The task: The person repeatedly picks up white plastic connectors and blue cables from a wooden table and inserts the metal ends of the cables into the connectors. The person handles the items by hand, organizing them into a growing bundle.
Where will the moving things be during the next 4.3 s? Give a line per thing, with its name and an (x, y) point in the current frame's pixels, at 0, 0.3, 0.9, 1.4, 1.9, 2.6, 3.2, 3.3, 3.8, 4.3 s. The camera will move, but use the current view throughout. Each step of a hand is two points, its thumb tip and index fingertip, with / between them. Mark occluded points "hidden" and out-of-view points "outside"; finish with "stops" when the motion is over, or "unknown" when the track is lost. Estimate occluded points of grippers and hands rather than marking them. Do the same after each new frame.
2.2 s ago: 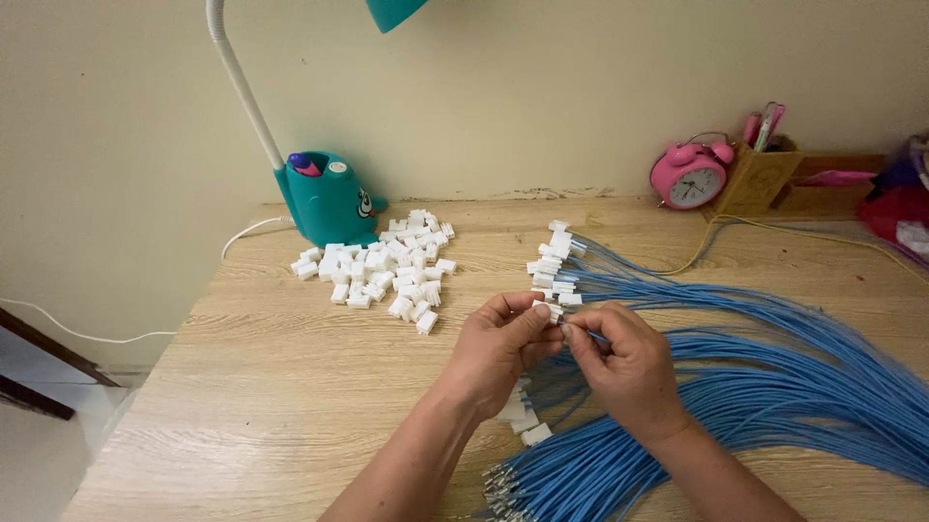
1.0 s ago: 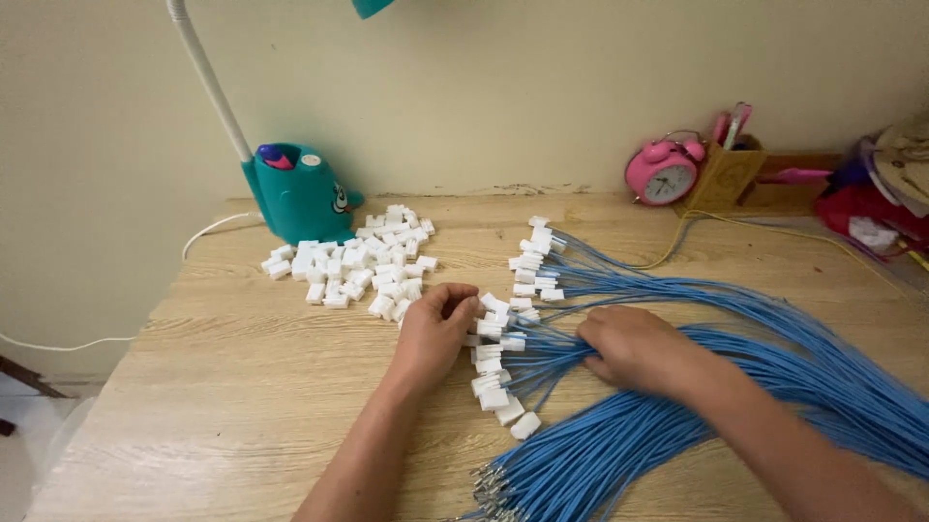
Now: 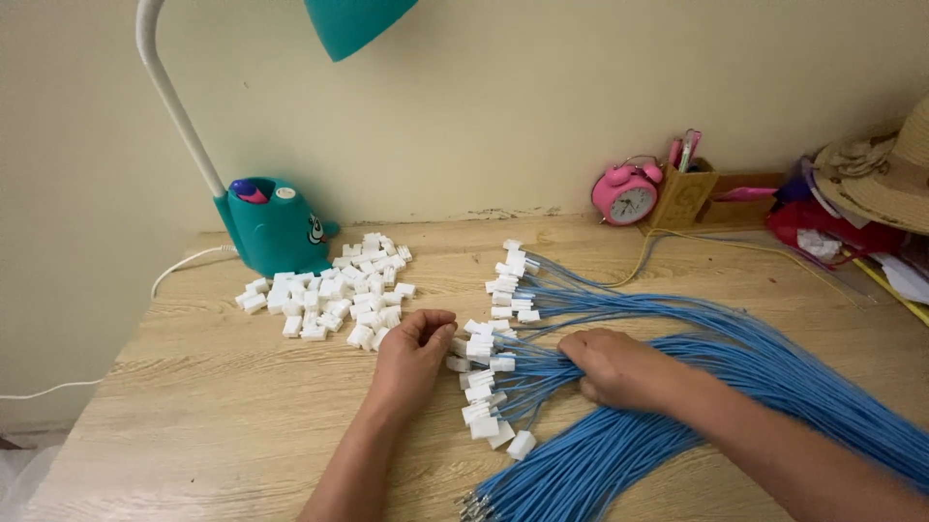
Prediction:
bundle of blue cables with white connectors: (555, 368) (574, 290) (578, 292) (587, 294) stops
small bunch of metal-tipped blue cables: hidden hidden hidden hidden hidden (538, 472) (534, 448) (526, 412) (502, 328) (518, 329)
left hand: (449, 333)/(454, 322) (443, 325)/(447, 315) (447, 330)/(449, 319) (447, 330)/(455, 322) (449, 331)/(453, 319) (450, 335)/(456, 322) (452, 333)/(460, 324) (451, 331)/(458, 321) (473, 330)/(474, 324) (482, 335)/(475, 324)
right hand: (589, 377)/(566, 353) (599, 304)/(592, 284) (599, 309)/(592, 277) (587, 468)/(552, 423) (606, 421)/(584, 401) (563, 480)/(545, 462) (541, 464)/(542, 454) (533, 421)/(531, 421) (512, 338)/(514, 348) (509, 343)/(512, 340)

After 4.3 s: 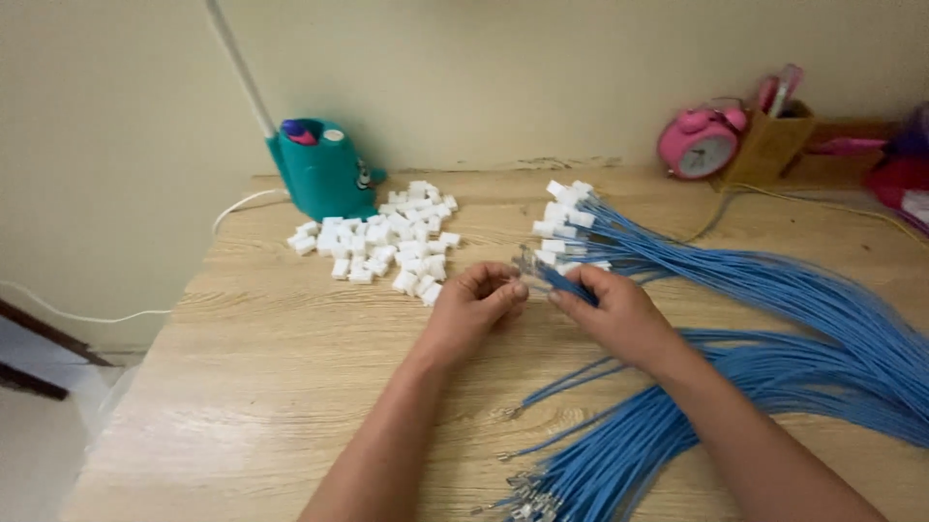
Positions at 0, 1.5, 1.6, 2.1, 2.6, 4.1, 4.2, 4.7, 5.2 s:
small bunch of metal-tipped blue cables: (566, 284) (581, 266) (574, 275) (579, 271) (580, 276) (580, 278) (578, 278) (599, 265) (591, 261)
pile of white plastic connectors: (386, 241) (386, 241) (386, 241) (386, 241) (389, 242) (458, 287) (457, 303) (458, 307) (445, 313)
left hand: (527, 288)/(521, 277) (516, 286)/(523, 274) (518, 285)/(527, 273) (444, 247)/(450, 239) (332, 223)/(305, 214) (482, 238)/(468, 226) (490, 262)/(477, 244) (497, 194)/(494, 192) (507, 271)/(514, 253)
right hand: (555, 298)/(558, 295) (565, 281)/(561, 294) (562, 291)/(565, 294) (562, 284)/(563, 288) (563, 280)/(579, 304) (564, 279)/(577, 300) (563, 279)/(575, 301) (579, 265)/(581, 287) (575, 258)/(578, 279)

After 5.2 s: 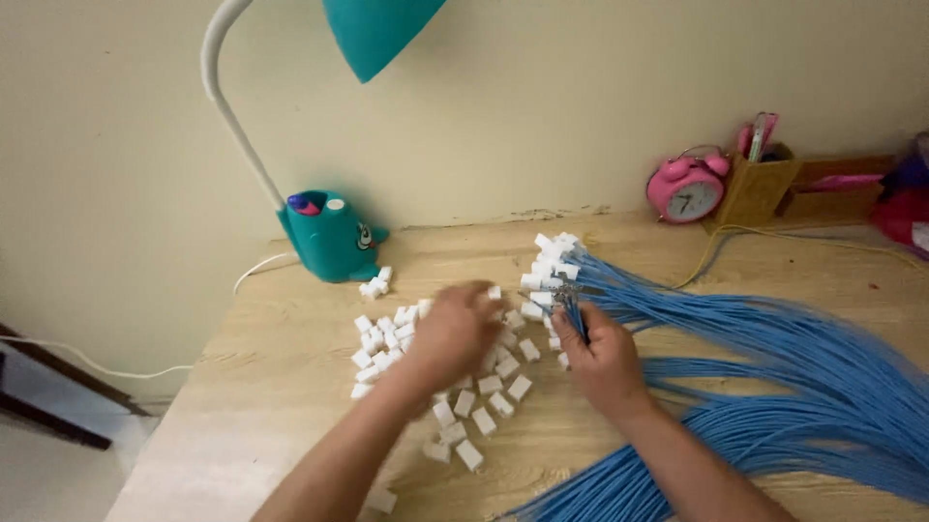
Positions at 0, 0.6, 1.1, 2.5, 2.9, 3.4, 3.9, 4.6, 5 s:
small bunch of metal-tipped blue cables: (575, 316) (570, 323) (572, 320) (571, 328) (579, 340) (575, 341) (572, 356) stops
pile of white plastic connectors: (438, 370) (425, 371) (434, 364) (406, 365) stops
white plastic connector: (380, 500) (380, 500) (380, 500) (394, 499) (470, 296) (504, 322) (505, 323) (500, 320) (511, 321)
left hand: (497, 327)/(504, 308) (492, 357)/(487, 342) (399, 271)/(401, 264) (375, 519)/(404, 506) (458, 304)/(460, 279) (490, 321)/(485, 309) (492, 333)/(487, 314) (508, 333)/(487, 310) (502, 326)/(495, 313)
right hand: (558, 314)/(565, 334) (554, 324)/(571, 348) (556, 323)/(567, 346) (553, 334)/(567, 351) (555, 345)/(557, 343) (554, 345)/(565, 361) (553, 358)/(560, 367) stops

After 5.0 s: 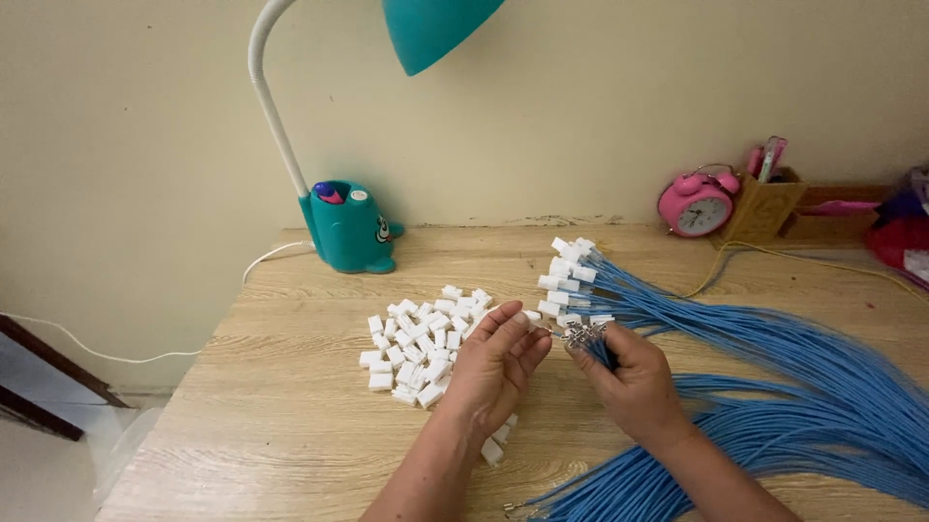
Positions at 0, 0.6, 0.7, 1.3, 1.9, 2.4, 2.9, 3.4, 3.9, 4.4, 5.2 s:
small bunch of metal-tipped blue cables: (597, 348) (598, 348) (597, 349) (589, 355) (594, 351) (593, 353) (592, 355) (595, 358) (641, 318) (565, 356) (586, 332)
white plastic connector: (530, 318) (530, 318) (531, 319) (527, 317) (528, 320) (531, 320) (544, 330) (549, 334) (543, 332) hidden hidden
left hand: (525, 319)/(517, 307) (520, 319)/(517, 308) (521, 320)/(517, 308) (522, 321)/(517, 308) (521, 322)/(514, 309) (524, 324)/(517, 309) (539, 333)/(536, 321) (546, 339)/(544, 329) (543, 337)/(541, 321) (520, 332)/(523, 308) (523, 362)/(525, 345)
right hand: (573, 350)/(584, 357) (574, 350)/(580, 358) (573, 353)/(579, 356) (570, 361)/(584, 371) (566, 352)/(579, 365) (571, 357)/(581, 364) (569, 357)/(564, 346) (571, 362)/(565, 346) (610, 312)/(595, 309) (547, 366)/(554, 377) (575, 331)/(571, 340)

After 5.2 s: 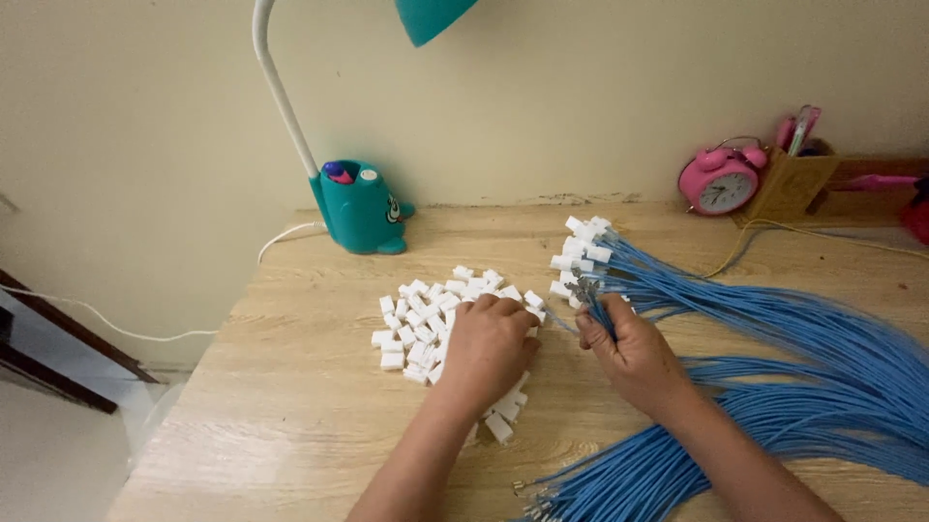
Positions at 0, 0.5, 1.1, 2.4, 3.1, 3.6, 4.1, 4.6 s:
small bunch of metal-tipped blue cables: (598, 312) (588, 307) (576, 308) (602, 316) (595, 318) (598, 317) (609, 313) (611, 314)
white plastic connector: hidden hidden (532, 309) (546, 335) (534, 313) (540, 311) (553, 309) (541, 306)
left hand: (533, 342)/(536, 326) (535, 324)/(532, 322) (528, 297)/(535, 286) (545, 303)/(553, 310) (519, 300)/(524, 279) (523, 298)/(533, 284) (533, 301)/(548, 291) (527, 302)/(538, 289)
right hand: (586, 311)/(583, 320) (586, 317)/(582, 327) (581, 319)/(572, 336) (577, 320)/(585, 329) (579, 321)/(576, 336) (580, 318)/(580, 338) (583, 311)/(584, 326) (583, 310)/(588, 326)

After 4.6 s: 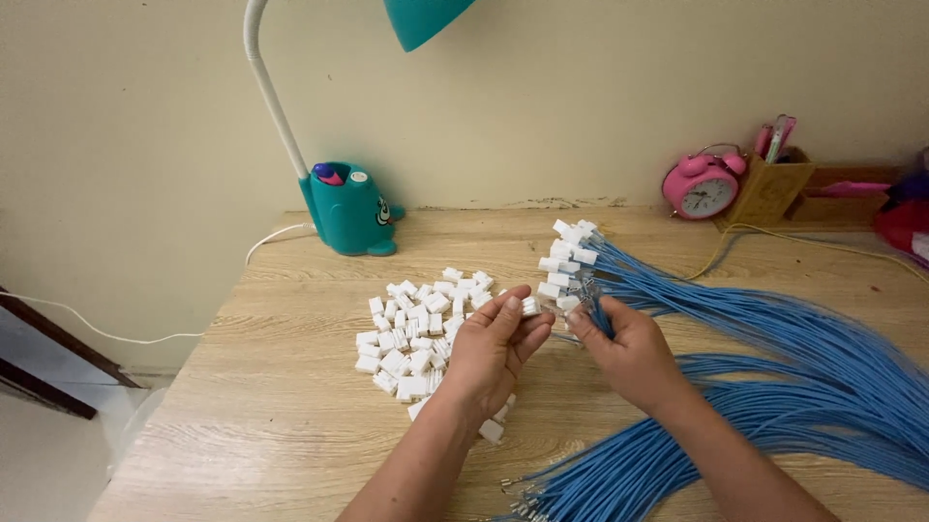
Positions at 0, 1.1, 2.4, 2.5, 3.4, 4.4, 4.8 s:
white plastic connector: (530, 306) (533, 314) (532, 314) (531, 315) (531, 309) (550, 320) (536, 306)
left hand: (516, 302)/(527, 290) (516, 306)/(536, 292) (516, 304)/(531, 300) (519, 304)/(532, 301) (534, 313)/(534, 290) (541, 320)/(546, 309) (529, 304)/(534, 293)

